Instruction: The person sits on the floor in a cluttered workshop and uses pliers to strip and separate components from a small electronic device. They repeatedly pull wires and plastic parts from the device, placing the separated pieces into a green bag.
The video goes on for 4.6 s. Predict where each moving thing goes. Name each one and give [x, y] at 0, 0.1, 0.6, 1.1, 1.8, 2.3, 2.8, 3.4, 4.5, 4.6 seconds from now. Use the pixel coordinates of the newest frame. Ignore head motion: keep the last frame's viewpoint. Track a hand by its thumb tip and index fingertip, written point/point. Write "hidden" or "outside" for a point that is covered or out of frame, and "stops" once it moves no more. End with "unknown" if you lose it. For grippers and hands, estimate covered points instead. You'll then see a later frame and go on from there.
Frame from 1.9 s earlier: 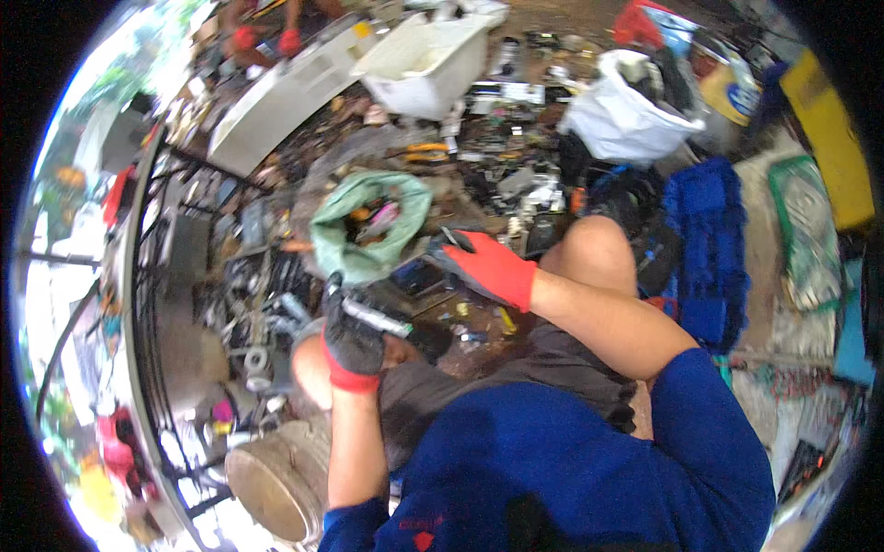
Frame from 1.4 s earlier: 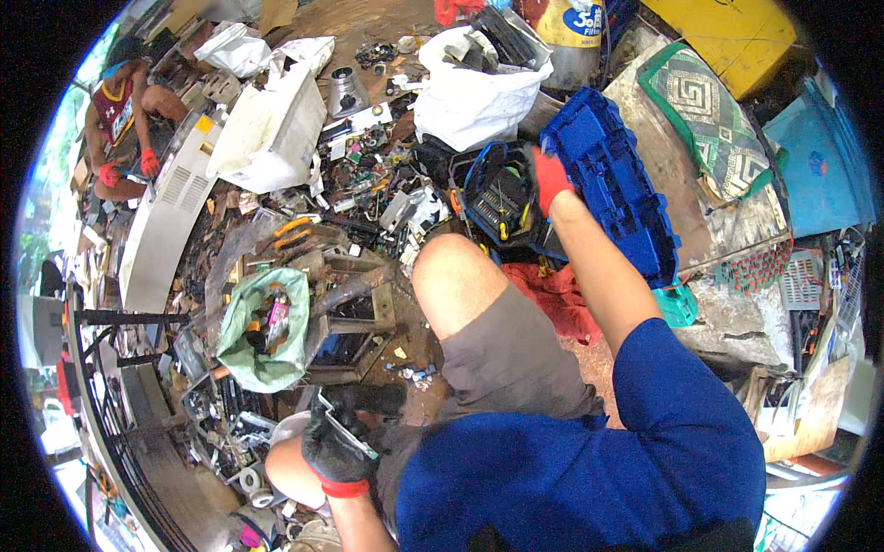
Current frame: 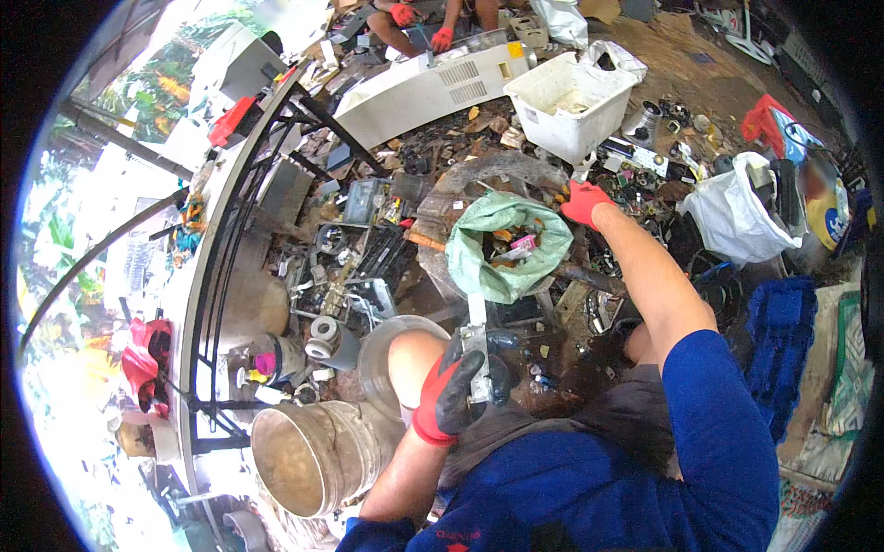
flat silver metal strip assembly: [477, 352] [470, 348] [427, 317] [429, 334] [460, 307] hidden hidden [448, 351] [454, 362] [454, 362]
yellow-handled pliers: [558, 199] [563, 199] [578, 183] [501, 327] [546, 307] [555, 293] [559, 281] [530, 354] [531, 395] [532, 395]
left hand: [476, 359]/[498, 342] [472, 359]/[487, 343] [457, 357]/[454, 337] [484, 349]/[482, 331] [484, 336]/[457, 305] [517, 351]/[529, 321] [492, 327]/[458, 296] [444, 338]/[460, 321] [481, 391]/[492, 356] [481, 389]/[491, 356]
right hand: [562, 208]/[573, 187] [561, 205]/[578, 187] [586, 192]/[571, 187] [550, 353]/[533, 316] [558, 343]/[550, 307] [557, 334]/[535, 316] [552, 336]/[545, 291] [541, 377]/[523, 361] [559, 413]/[547, 413] [561, 415]/[549, 414]

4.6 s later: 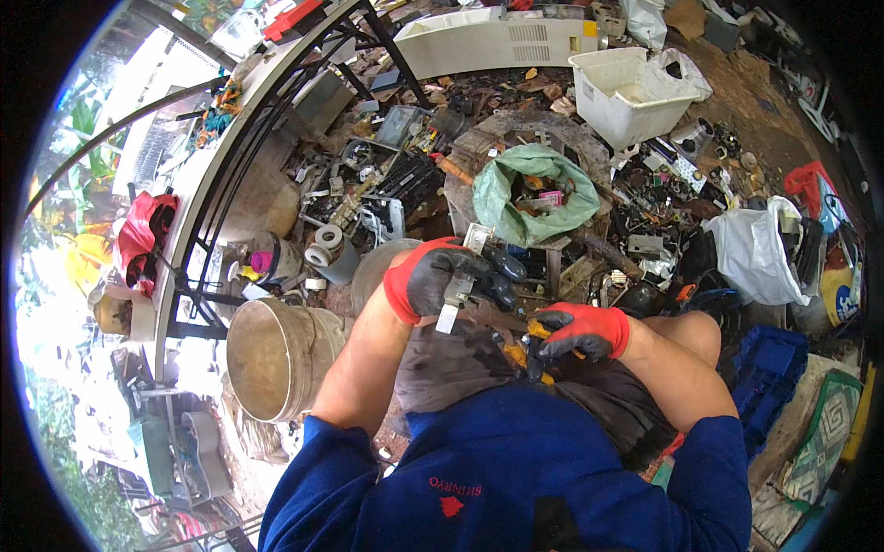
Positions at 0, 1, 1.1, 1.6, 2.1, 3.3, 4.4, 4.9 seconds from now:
flat silver metal strip assembly: [460, 280] [480, 269] [484, 267] [475, 268] [475, 253] [442, 304] [441, 291] [440, 293]
yellow-handled pliers: [522, 342] [536, 315] [540, 314] [523, 301] hidden [508, 325] [532, 302] [520, 295]
left hand: [480, 314]/[497, 285] [492, 315]/[466, 260] [492, 313]/[463, 265] [487, 294]/[474, 273] [485, 273]/[470, 265] [446, 266]/[470, 267] [443, 252]/[460, 244] [443, 265]/[462, 249]
right hand: [551, 364]/[539, 361] [541, 319]/[540, 312] [542, 318]/[542, 311] [541, 323]/[531, 286] [528, 326]/[513, 281] [517, 337]/[510, 298] [537, 326]/[527, 296] [530, 316]/[516, 274]

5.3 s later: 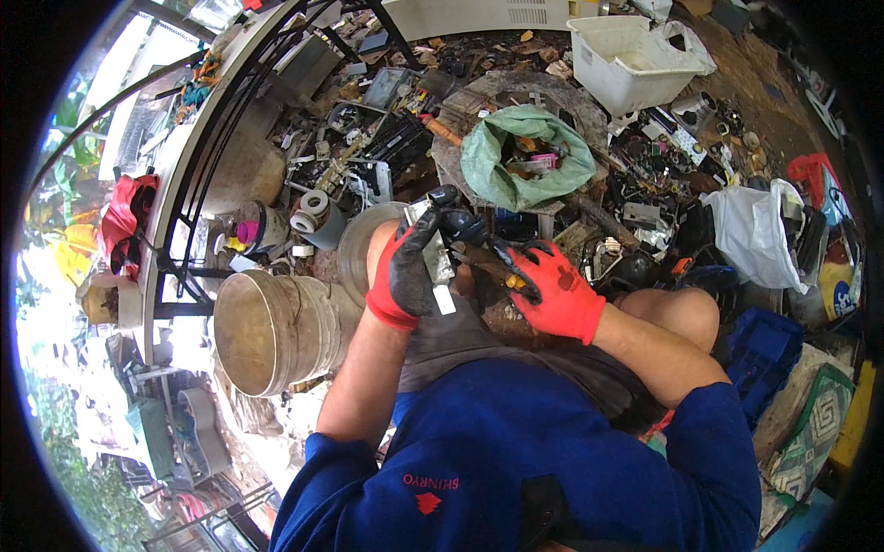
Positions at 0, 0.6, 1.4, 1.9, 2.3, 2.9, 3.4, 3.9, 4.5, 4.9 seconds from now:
flat silver metal strip assembly: [435, 257] [443, 252] [476, 257] [470, 244] [460, 244] [445, 244] [433, 245] [417, 246] [417, 245] [427, 247]
yellow-handled pliers: [508, 273] [506, 274] [526, 260] [530, 269] [531, 262] [531, 276] [516, 269] [494, 279] [492, 259] [497, 261]
left hand: [433, 215]/[453, 197] [440, 215]/[447, 191] [446, 228]/[454, 220] [510, 269]/[420, 213] [460, 223]/[470, 205] [490, 289]/[477, 241] [415, 248]/[455, 224] [351, 258]/[436, 215] [351, 251]/[441, 212] [369, 253]/[452, 216]
right hand: [515, 296]/[508, 249] [513, 295]/[507, 253] [527, 279]/[517, 242] [527, 282]/[517, 261] [536, 278]/[527, 240] [542, 289]/[536, 255] [528, 305]/[514, 258] [514, 313]/[501, 281] [518, 295]/[509, 265] [524, 293]/[513, 263]

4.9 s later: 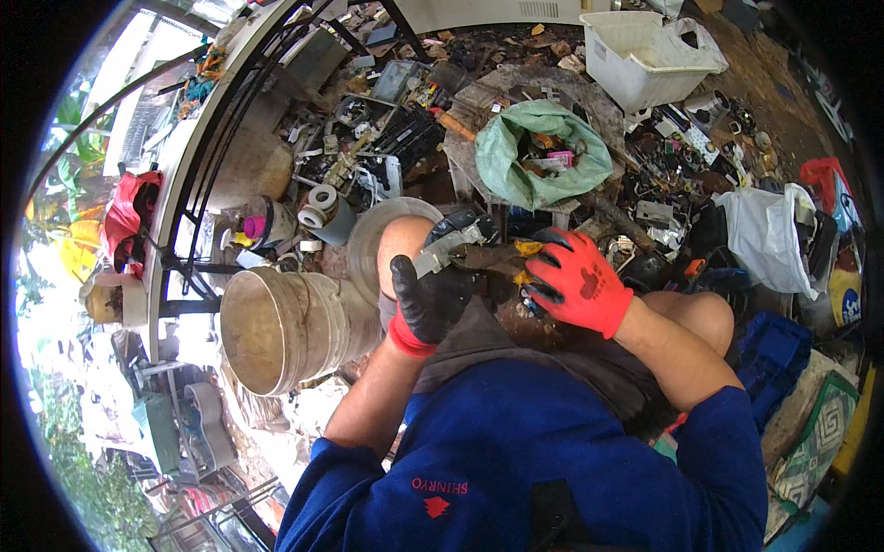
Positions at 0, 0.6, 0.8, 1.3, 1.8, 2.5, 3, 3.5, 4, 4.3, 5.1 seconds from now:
flat silver metal strip assembly: [442, 248] [444, 245] [443, 253] [422, 236] [413, 225] [435, 218] [427, 220] [419, 224] [411, 224] [401, 219] [405, 230]
yellow-handled pliers: [512, 262] [515, 266] [514, 273] [531, 252] [534, 235] [532, 224] [529, 252] [519, 271] [517, 290] [520, 261] [517, 269]
left hand: [382, 255]/[468, 216] [378, 235]/[475, 220] [384, 235]/[476, 225] [345, 239]/[454, 195] [325, 235]/[439, 180] [348, 215]/[448, 200] [359, 207]/[429, 192] [377, 197]/[403, 186] [374, 191]/[394, 214] [360, 190]/[400, 176] [355, 195]/[397, 218]
right hand: [540, 296]/[529, 265] [536, 296]/[533, 269] [531, 300]/[531, 276] [542, 284]/[534, 255] [554, 276]/[553, 243] [561, 266]/[557, 237] [554, 282]/[551, 255] [544, 294]/[525, 285] [543, 315]/[521, 298] [543, 308]/[532, 272] [535, 310]/[535, 265]

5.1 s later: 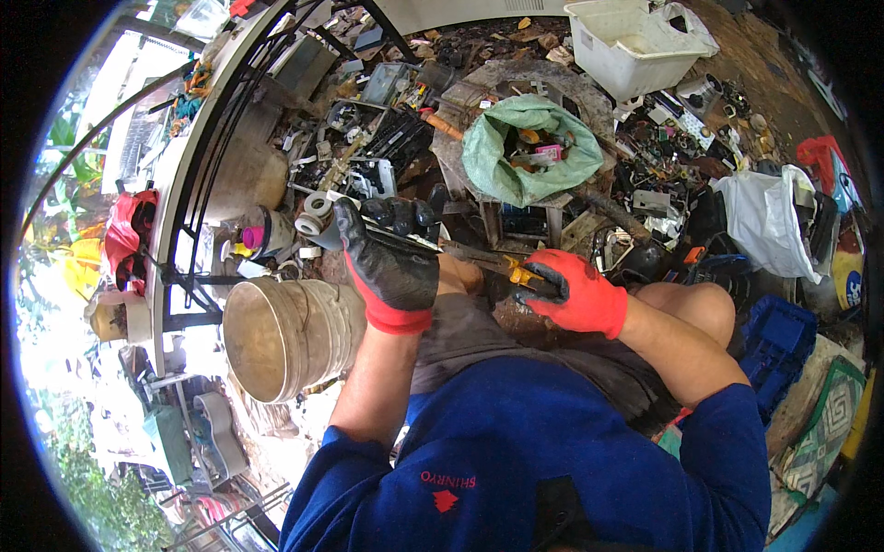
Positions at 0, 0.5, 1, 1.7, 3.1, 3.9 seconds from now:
flat silver metal strip assembly: [391, 236] [411, 241] [409, 231] [403, 233] [531, 168] [847, 195]
yellow-handled pliers: [508, 268] [512, 288] [516, 272] [536, 218] [573, 199] hidden
left hand: [340, 205]/[381, 225] [364, 196]/[385, 234] [346, 187]/[372, 214] [362, 196]/[397, 192] [513, 185]/[539, 180] [394, 232]/[411, 204]
right hand: [529, 308]/[526, 263] [519, 319]/[516, 292] [534, 302]/[517, 281] [576, 245]/[544, 210] [563, 243]/[562, 177] [846, 220]/[856, 219]

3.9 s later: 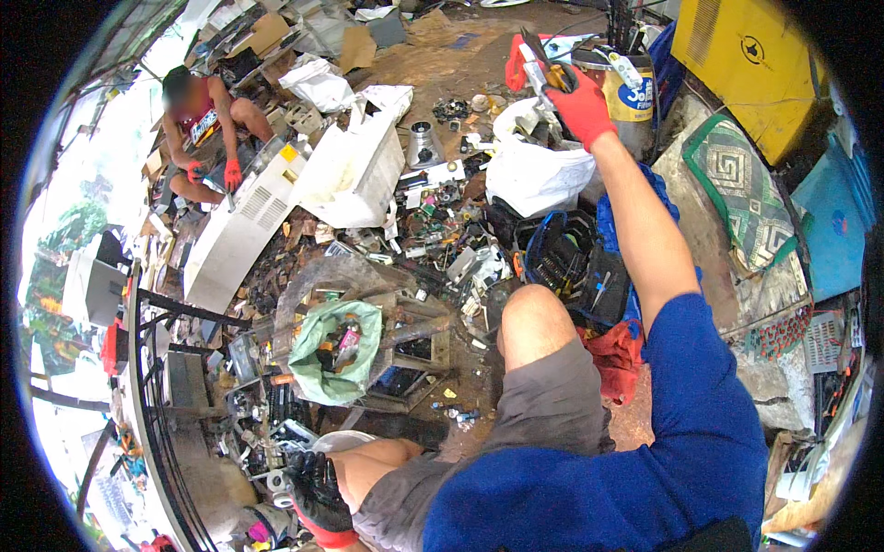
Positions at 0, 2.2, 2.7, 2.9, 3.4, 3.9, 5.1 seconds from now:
yellow-handled pliers: [550, 69] hidden hidden hidden hidden [597, 317] [597, 317]
rectangular metal casing with white end: hidden [536, 118] [550, 108] [532, 111] [487, 144] [400, 377] [385, 433]
left hand: [306, 477]/[303, 453] [292, 452]/[290, 434] [301, 444]/[298, 425] [301, 448]/[301, 433] [303, 455]/[297, 441] [367, 440]/[360, 422] [350, 469]/[311, 437]
right hand: [554, 91]/[561, 73] [538, 114]/[568, 114] [554, 123]/[572, 112] [550, 118]/[567, 110] [519, 176]/[530, 142] [461, 402]/[449, 399] [423, 429]/[403, 390]

